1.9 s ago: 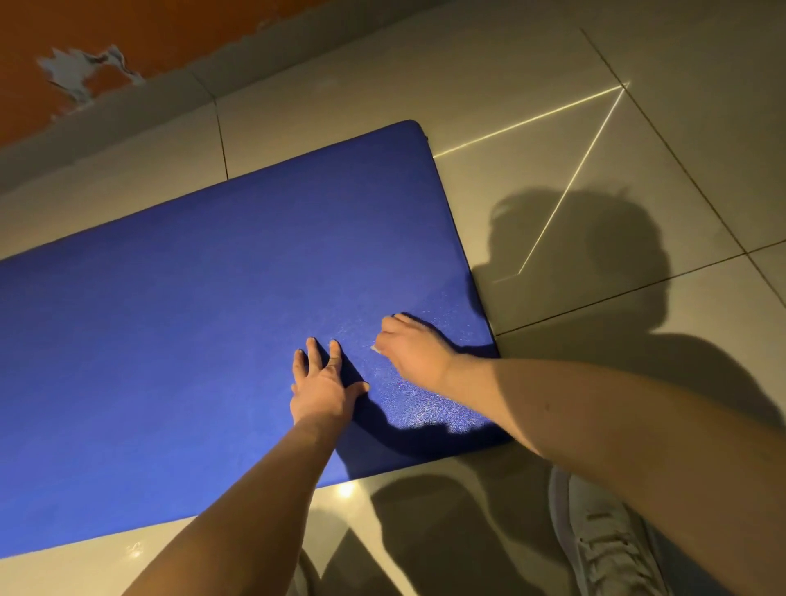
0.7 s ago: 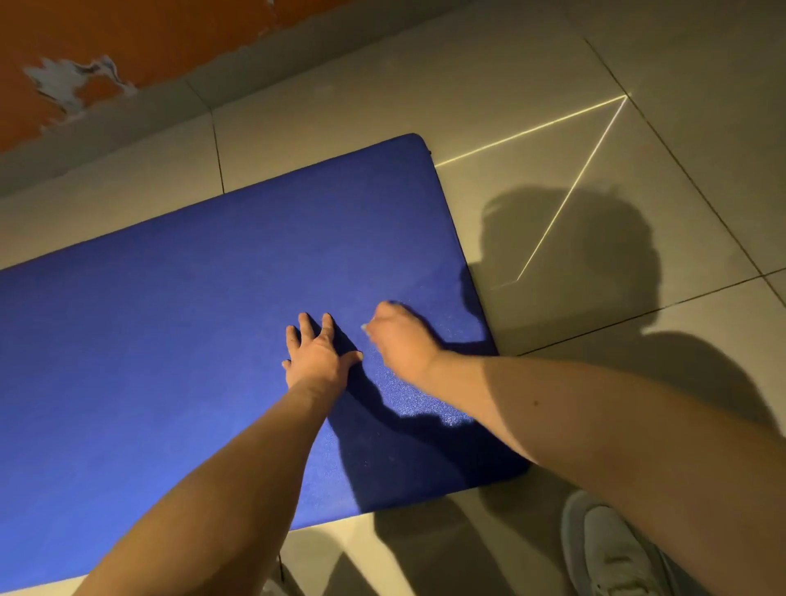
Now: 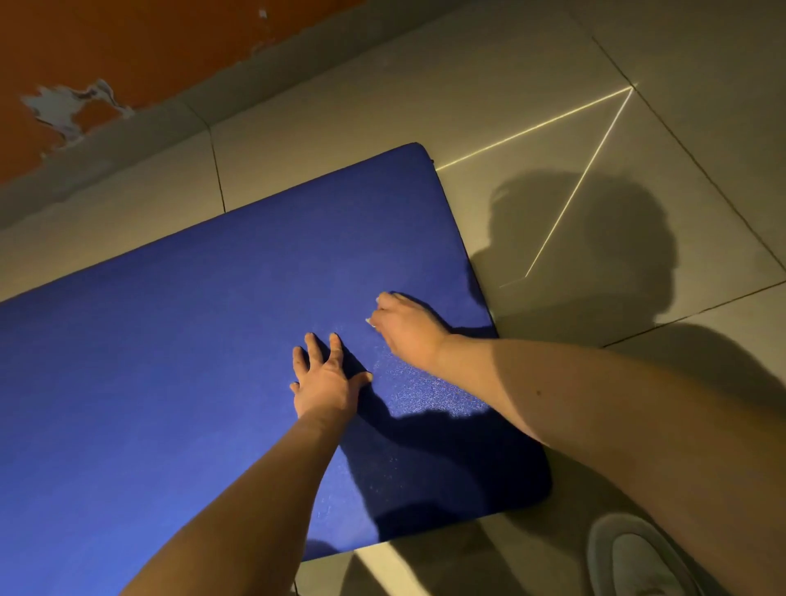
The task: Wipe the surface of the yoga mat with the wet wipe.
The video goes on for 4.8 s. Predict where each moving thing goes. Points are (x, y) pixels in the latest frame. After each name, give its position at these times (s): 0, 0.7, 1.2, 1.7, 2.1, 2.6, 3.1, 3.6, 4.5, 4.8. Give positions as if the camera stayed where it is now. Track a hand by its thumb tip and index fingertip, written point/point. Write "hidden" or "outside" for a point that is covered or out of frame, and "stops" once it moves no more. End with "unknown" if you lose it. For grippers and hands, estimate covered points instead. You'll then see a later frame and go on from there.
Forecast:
white wet wipe: (370, 321) (376, 296) (378, 271) (421, 206) (398, 219) (354, 252) (359, 214) (378, 176) (350, 179) (356, 175)
left hand: (367, 371)/(332, 333) (351, 327)/(326, 308) (347, 310)/(304, 280) stops
right hand: (401, 340)/(397, 344) (396, 308)/(389, 308) (388, 288)/(380, 287) (421, 225)/(417, 220) (411, 223)/(403, 221) (364, 263)/(360, 270) (365, 229)/(360, 231) (387, 186)/(384, 184) (354, 179)/(360, 171) (369, 167)/(367, 164)

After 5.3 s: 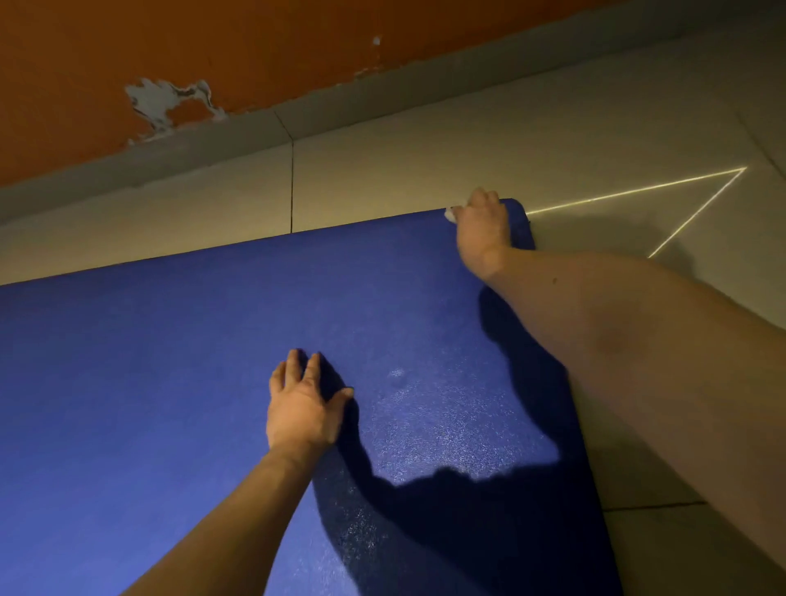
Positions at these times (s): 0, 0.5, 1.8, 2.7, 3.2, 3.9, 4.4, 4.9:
white wet wipe: (451, 215) (375, 251) (355, 297) (423, 271) (384, 316) (406, 328) (327, 408) (366, 382)
left hand: (349, 384)/(312, 351) (350, 409)/(300, 363) (351, 407)/(301, 359) (351, 410)/(300, 358) (352, 409)/(301, 358) (349, 412)/(301, 363) (348, 486)/(300, 427) (347, 486)/(301, 430)
right hand: (457, 210)/(461, 208) (373, 254)/(376, 249) (367, 298)/(369, 300) (437, 274)/(434, 272) (401, 323)/(391, 324) (424, 341)/(414, 346) (352, 423)/(335, 418) (382, 409)/(372, 401)

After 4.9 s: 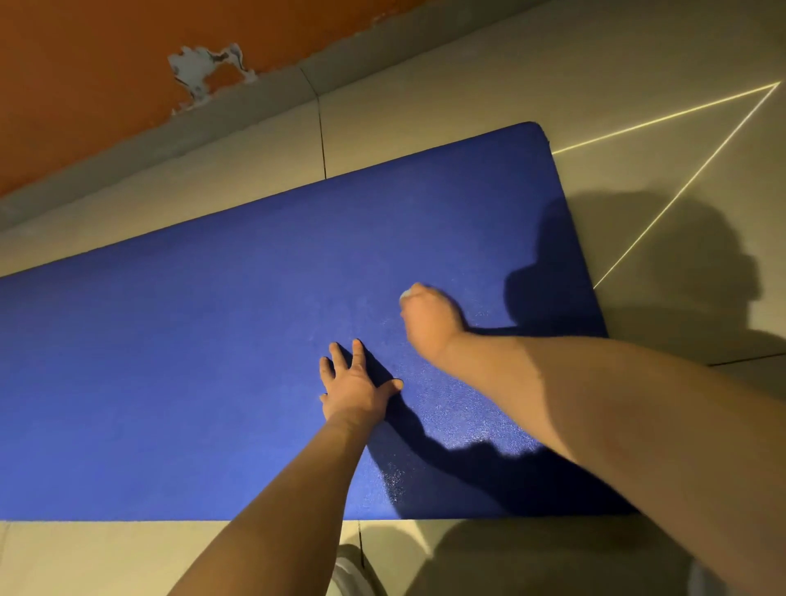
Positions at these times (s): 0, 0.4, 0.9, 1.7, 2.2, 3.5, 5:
white wet wipe: (407, 295) (434, 299) (376, 364) (405, 374) (398, 402) (432, 415) (511, 469)
left hand: (398, 380)/(353, 339) (389, 401)/(345, 361) (383, 427)/(347, 383) (383, 429)/(348, 384) (382, 430)/(347, 389) (384, 468)/(349, 417) (370, 489)/(340, 448)
right hand: (422, 317)/(413, 312) (463, 316)/(446, 319) (398, 373)/(383, 367) (437, 384)/(411, 383) (419, 416)/(402, 406) (442, 452)/(436, 439) (528, 518)/(511, 488)

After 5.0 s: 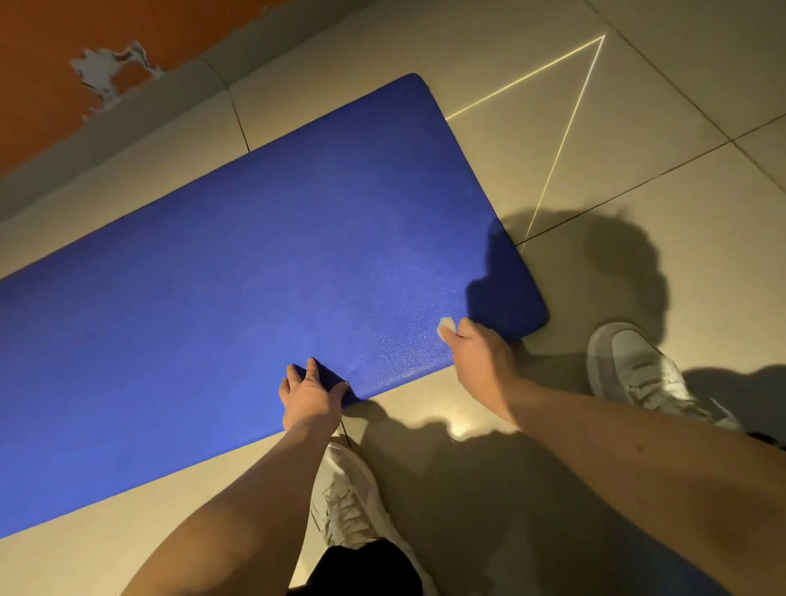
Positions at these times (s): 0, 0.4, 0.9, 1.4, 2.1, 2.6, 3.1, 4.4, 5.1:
white wet wipe: (446, 327) (379, 367) (356, 366) (375, 345) (322, 401) (310, 400) (334, 374) (285, 391) (287, 363)
left hand: (341, 381)/(310, 360) (328, 392)/(304, 363) (304, 396)/(280, 375) (293, 403)/(271, 384) (300, 405)/(301, 400) (301, 392)/(296, 398) (286, 410)/(293, 406) (274, 408)/(252, 390) (272, 409)/(250, 389)
right hand: (465, 358)/(449, 341) (393, 391)/(375, 365) (371, 392)/(357, 371) (401, 354)/(390, 343) (335, 399)/(333, 410) (337, 400)/(334, 399) (351, 372)/(346, 369) (308, 410)/(296, 398) (298, 381)/(287, 368)

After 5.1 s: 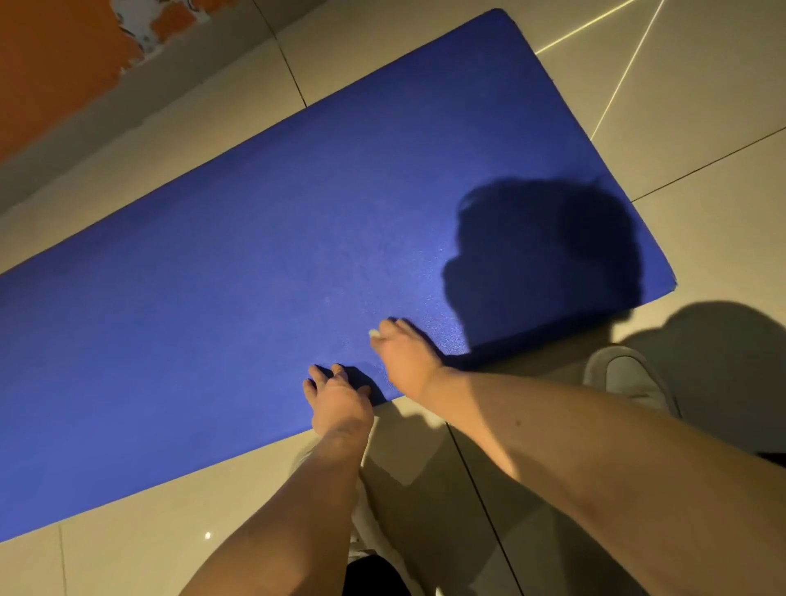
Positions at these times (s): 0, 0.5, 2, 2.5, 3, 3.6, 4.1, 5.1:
white wet wipe: (375, 334) (413, 274) (348, 282) (391, 213) (351, 252) (312, 288) (329, 245) (328, 222)
left hand: (358, 384)/(331, 363) (358, 386)/(334, 366) (350, 346)/(320, 334) (351, 345)/(322, 333) (338, 330)/(317, 326) (332, 324)/(304, 311) (330, 317)/(298, 302) (325, 286)/(294, 262)
right hand: (389, 354)/(374, 341) (429, 284)/(417, 281) (363, 286)/(353, 280) (401, 214)/(400, 220) (360, 254)/(358, 260) (322, 286)/(309, 284) (334, 239)/(320, 236) (336, 220)/(325, 224)

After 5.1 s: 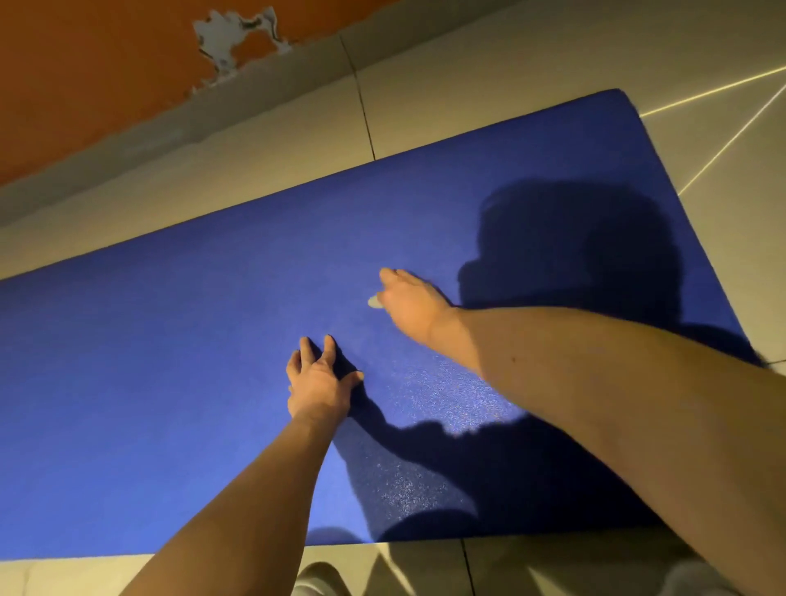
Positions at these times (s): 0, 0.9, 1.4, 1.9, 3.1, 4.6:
white wet wipe: (375, 301) (423, 233) (388, 242) (347, 266) (353, 225) (328, 191)
left hand: (357, 372)/(328, 336) (339, 328)/(313, 311) (336, 308)/(309, 285) (337, 304)/(309, 271) (339, 303)/(315, 269) (338, 304)/(315, 268)
right hand: (384, 302)/(371, 301) (437, 237)/(436, 242) (389, 242)/(400, 244) (350, 272)/(357, 267) (364, 228)/(358, 223) (341, 198)/(336, 196)

